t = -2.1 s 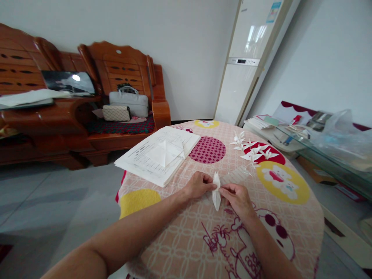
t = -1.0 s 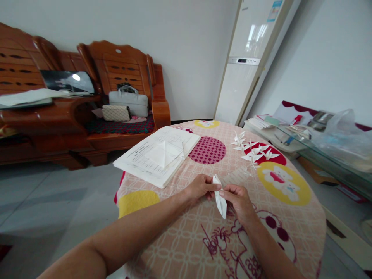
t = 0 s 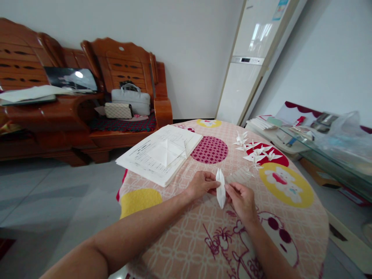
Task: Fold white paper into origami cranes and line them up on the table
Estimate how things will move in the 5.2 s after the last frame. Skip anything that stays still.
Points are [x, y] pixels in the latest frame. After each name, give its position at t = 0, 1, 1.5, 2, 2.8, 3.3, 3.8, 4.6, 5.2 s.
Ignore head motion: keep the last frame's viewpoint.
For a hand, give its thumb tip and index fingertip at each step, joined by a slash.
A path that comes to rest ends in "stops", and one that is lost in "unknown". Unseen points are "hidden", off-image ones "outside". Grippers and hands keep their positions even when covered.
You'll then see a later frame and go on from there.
white paper origami crane: [221, 188] [218, 198] [218, 199] [219, 200] [219, 191] stops
left hand: [223, 185]/[219, 184] [216, 196]/[219, 190] [212, 207]/[221, 202] [212, 204]/[217, 202] [216, 197]/[216, 200] [215, 196]/[215, 197] [216, 195]/[213, 197] [217, 195]/[211, 194] [214, 196]/[213, 187]
right hand: [226, 185]/[225, 193] [222, 197]/[222, 200] [228, 204]/[218, 202] [227, 203]/[219, 202] [224, 200]/[224, 208] [223, 197]/[226, 203] [223, 197]/[225, 203] [222, 196]/[223, 199] [223, 197]/[224, 198]

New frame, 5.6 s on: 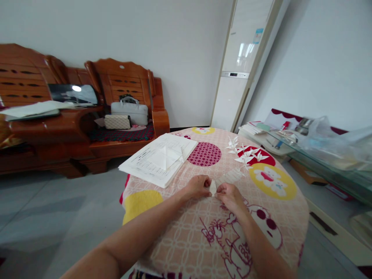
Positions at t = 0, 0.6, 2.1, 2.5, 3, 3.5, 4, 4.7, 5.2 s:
white paper origami crane: [213, 188] [215, 187] [218, 183] [220, 184] [218, 184] [215, 183] [218, 184] [215, 185] [214, 185]
left hand: [210, 196]/[210, 188] [212, 194]/[211, 190] [216, 190]/[212, 184] stops

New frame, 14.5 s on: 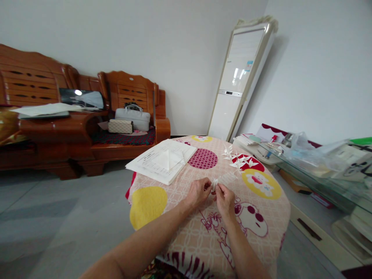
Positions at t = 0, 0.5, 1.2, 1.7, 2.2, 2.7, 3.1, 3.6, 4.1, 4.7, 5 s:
right hand: [216, 186]/[213, 191] [218, 187]/[216, 195] [218, 186]/[217, 195] [217, 187]/[211, 183] [217, 186]/[214, 185] [219, 185]/[214, 187] [218, 185]/[215, 187] [219, 184]/[218, 191] stops

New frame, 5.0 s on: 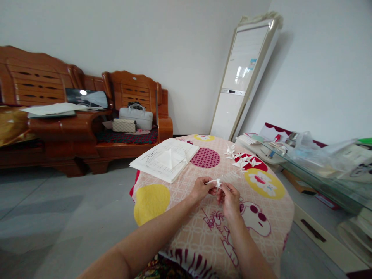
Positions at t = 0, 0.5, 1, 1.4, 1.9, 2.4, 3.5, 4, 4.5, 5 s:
white paper origami crane: [219, 183] [218, 187] [217, 192] [215, 195] [217, 186] [218, 185] [219, 183] [220, 183] [218, 189] [217, 186]
left hand: [219, 182]/[216, 187] [218, 187]/[215, 193] [218, 193]/[213, 197] [216, 196]/[213, 200] [216, 187]/[213, 190] [218, 186]/[214, 189] [219, 183]/[216, 188] [219, 183]/[215, 189] [218, 189]/[212, 194] [217, 187]/[214, 190]
right hand: [222, 183]/[220, 188] [221, 186]/[222, 193] [217, 191]/[216, 197] [216, 194]/[216, 198] [220, 187]/[221, 192] [221, 185]/[221, 190] [223, 184]/[220, 189] [222, 184]/[222, 192] [219, 189]/[218, 193] [220, 187]/[222, 193]

